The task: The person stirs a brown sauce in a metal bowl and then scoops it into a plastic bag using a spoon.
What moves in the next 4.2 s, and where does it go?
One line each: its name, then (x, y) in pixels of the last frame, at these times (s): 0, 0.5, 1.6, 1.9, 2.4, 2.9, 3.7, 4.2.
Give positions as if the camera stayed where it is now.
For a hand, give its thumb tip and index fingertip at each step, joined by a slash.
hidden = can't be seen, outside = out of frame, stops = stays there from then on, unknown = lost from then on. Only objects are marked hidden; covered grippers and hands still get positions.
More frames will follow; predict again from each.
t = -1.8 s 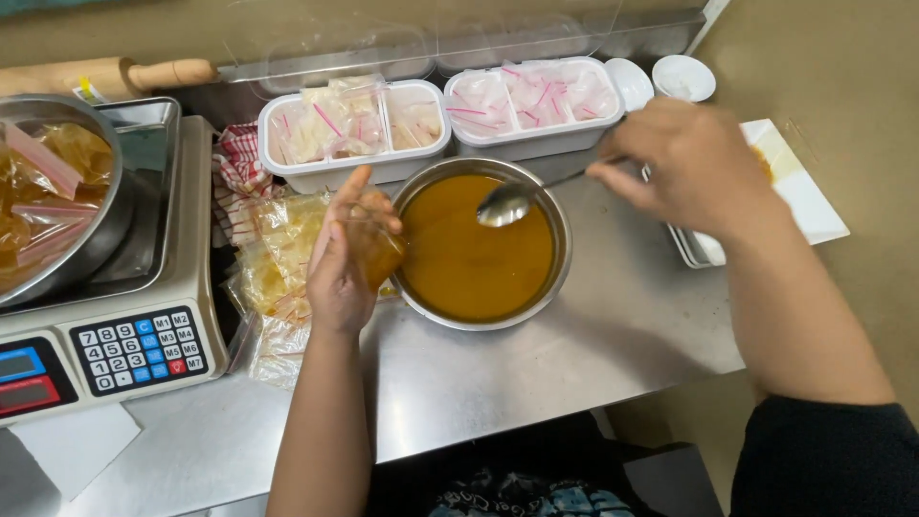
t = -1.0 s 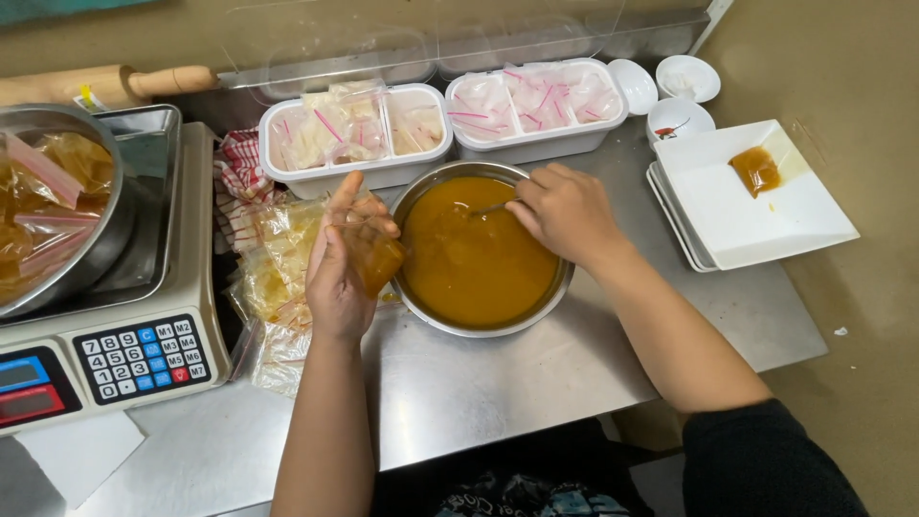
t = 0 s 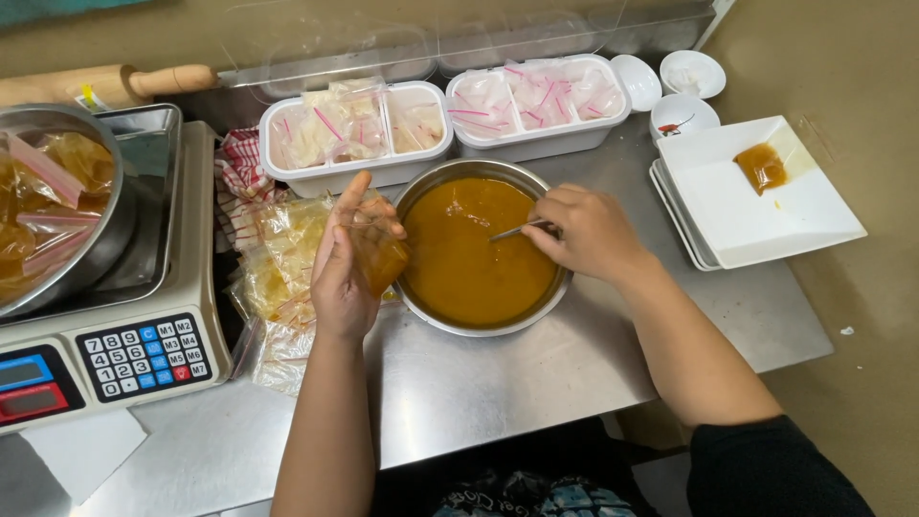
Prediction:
metal spoon: (517, 230) (529, 251) (549, 220) (541, 248) (519, 222) (526, 205) (505, 249) (515, 217)
right hand: (531, 228)/(537, 223) (536, 243)/(548, 242) (563, 213)/(572, 209) (550, 239)/(561, 234) (533, 218)/(545, 216) (542, 203)/(554, 203) (518, 243)/(531, 240) (535, 213)/(547, 210)

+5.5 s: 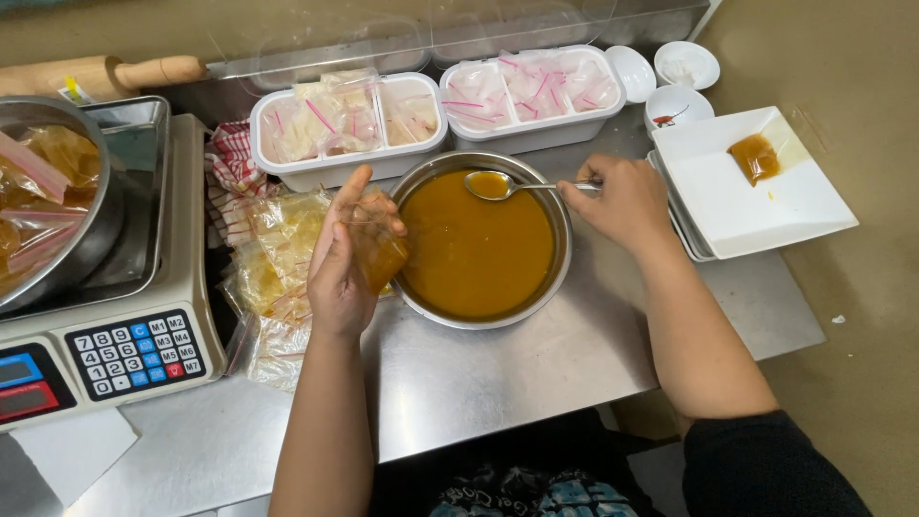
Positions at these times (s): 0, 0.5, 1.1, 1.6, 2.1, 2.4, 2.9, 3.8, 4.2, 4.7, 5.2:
metal spoon: (531, 187) (544, 183) (563, 199) (574, 210) (546, 187) (537, 188) (532, 248) (518, 240) (536, 233) (571, 222) (579, 224)
small clear zip bag of brown sauce: (376, 250) (390, 254) (404, 259) (406, 258) (397, 257) (392, 255) (390, 257) (387, 258) (392, 257) (411, 254) (412, 236)
left hand: (334, 221)/(360, 171) (354, 227)/(382, 178) (360, 227)/(393, 179) (363, 228)/(396, 180) (354, 227)/(389, 177) (347, 226)/(380, 176) (345, 227)/(381, 178) (339, 226)/(375, 175) (347, 227)/(383, 178) (373, 218)/(405, 174) (379, 194)/(409, 152)
right hand: (564, 181)/(585, 185) (582, 177)/(602, 185) (600, 198)/(619, 204) (613, 212)/(633, 219) (565, 185)/(588, 182) (539, 186)/(558, 181) (533, 247)/(549, 241) (554, 231)/(570, 226) (576, 225)/(592, 223) (614, 221)/(634, 222) (621, 223)/(640, 223)

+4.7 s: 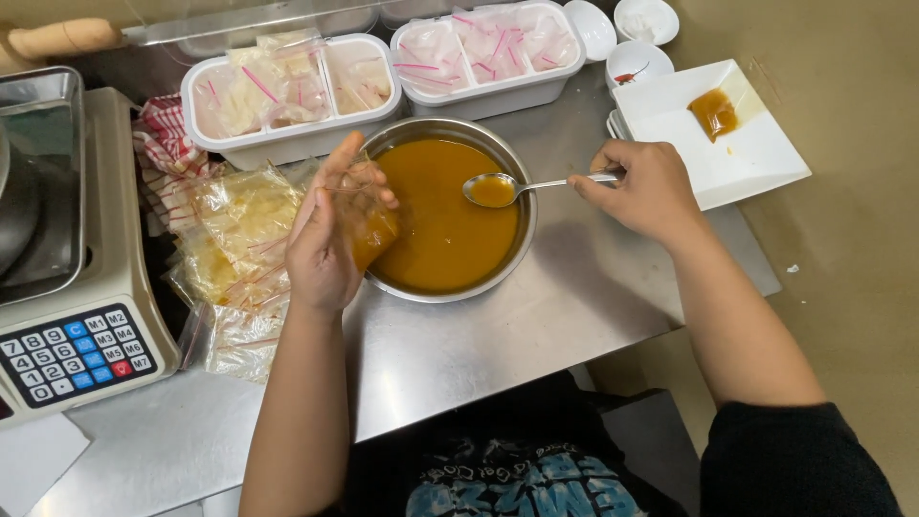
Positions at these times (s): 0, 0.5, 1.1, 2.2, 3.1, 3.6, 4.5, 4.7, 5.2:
metal spoon: (536, 185) (543, 187) (547, 188) (551, 191) (552, 164) (525, 109) (486, 91) (483, 85) (461, 73)
small clear zip bag of brown sauce: (366, 225) (366, 206) (374, 192) (373, 190) (389, 230) (396, 218) (395, 195) (396, 196) (401, 190)
left hand: (319, 188)/(354, 139) (325, 161)/(356, 115) (335, 145)/(365, 104) (335, 144)/(365, 106) (356, 184)/(406, 153) (378, 171)/(432, 157) (387, 143)/(439, 151) (387, 143)/(435, 157) (390, 148)/(430, 140)
right hand: (578, 181)/(598, 181) (586, 183)/(604, 182) (591, 183)/(609, 183) (595, 186)/(612, 186) (601, 155)/(633, 158) (571, 88)/(599, 84) (522, 65)/(545, 45) (517, 55)/(542, 34) (488, 39)/(522, 8)

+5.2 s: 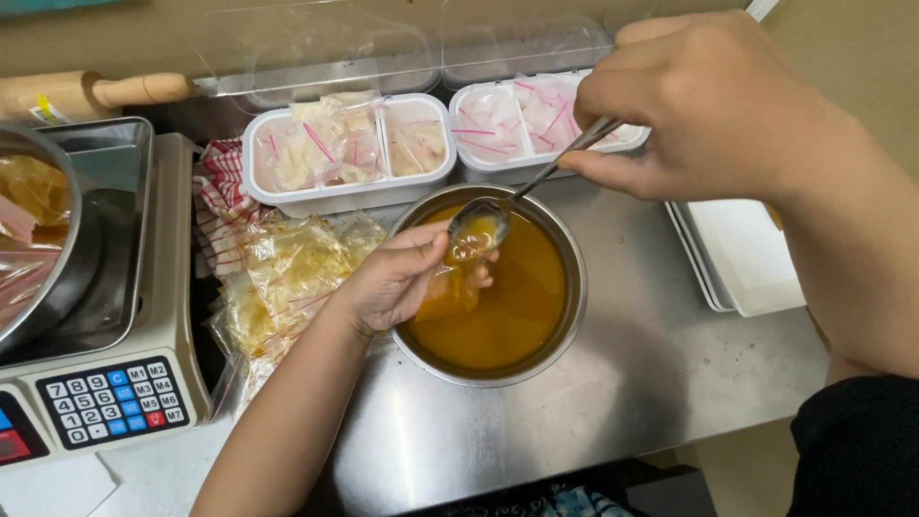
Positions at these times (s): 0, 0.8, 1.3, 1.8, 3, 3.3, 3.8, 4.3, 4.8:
metal spoon: (533, 182) (524, 226) (519, 258) (524, 218) (509, 239) (541, 230) (528, 251) (527, 309) (533, 282)
small clear zip bag of brown sauce: (452, 279) (444, 271) (441, 276) (417, 297) (365, 309) stops
left hand: (447, 239)/(486, 227) (402, 251)/(479, 201) (400, 262)/(445, 188) (377, 284)/(411, 232) (307, 294)/(358, 228) stops
right hand: (565, 152)/(606, 128) (544, 230)/(622, 230) (562, 239)/(617, 282) (561, 212)/(648, 213) (540, 236)/(537, 238) (573, 233)/(575, 236) (547, 250)/(553, 253) (548, 300)/(558, 309) (559, 277)/(573, 282)

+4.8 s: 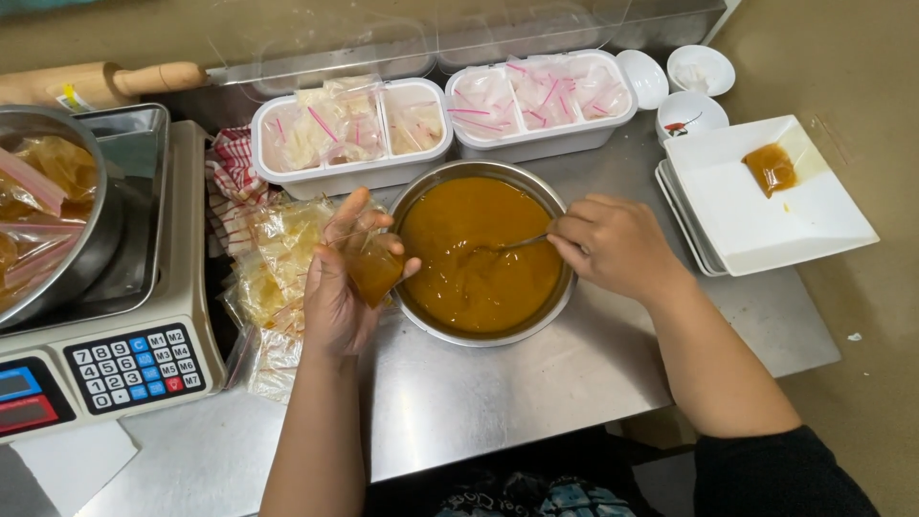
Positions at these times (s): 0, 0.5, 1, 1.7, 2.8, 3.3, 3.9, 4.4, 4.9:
metal spoon: (527, 241) (554, 209) (551, 248) (519, 224) (502, 269) (531, 218) (547, 234) (538, 255) (544, 204)
right hand: (551, 235)/(565, 239) (572, 205)/(586, 212) (566, 242)/(572, 241) (540, 225)/(551, 228) (525, 259)/(530, 260) (554, 218)/(560, 217) (565, 231)/(567, 228) (556, 247)/(556, 247) (566, 199)/(574, 203)

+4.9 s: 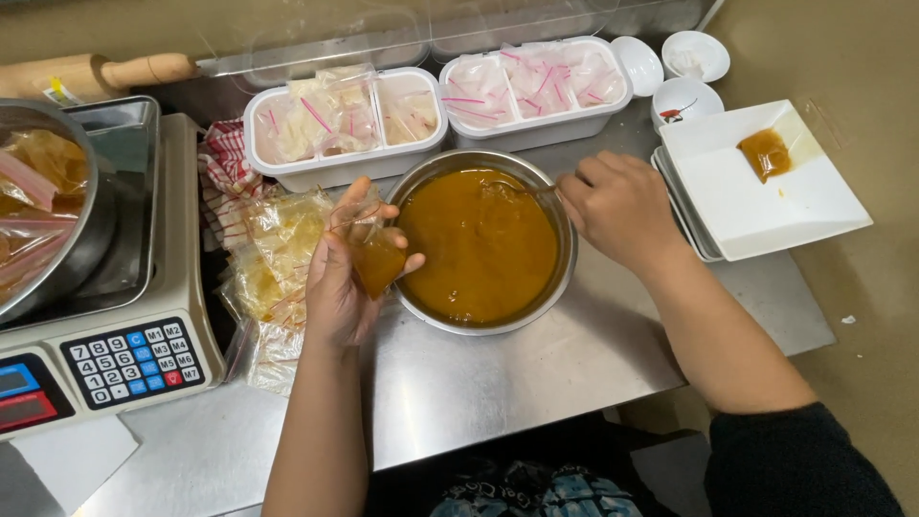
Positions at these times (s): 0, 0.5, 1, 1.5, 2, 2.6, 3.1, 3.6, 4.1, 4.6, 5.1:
metal spoon: (540, 191) (573, 230) (498, 236) (502, 187) (500, 240) (506, 207) (530, 184) (547, 245) (519, 209) (551, 188) (565, 253)
right hand: (561, 186)/(570, 190) (598, 221)/(603, 222) (517, 228)/(516, 223) (518, 179)/(523, 177) (513, 234)/(515, 229) (523, 197)/(531, 194) (556, 178)/(562, 174) (565, 239)/(570, 235) (544, 202)/(550, 201) (575, 181)/(585, 180) (583, 246)/(583, 239)

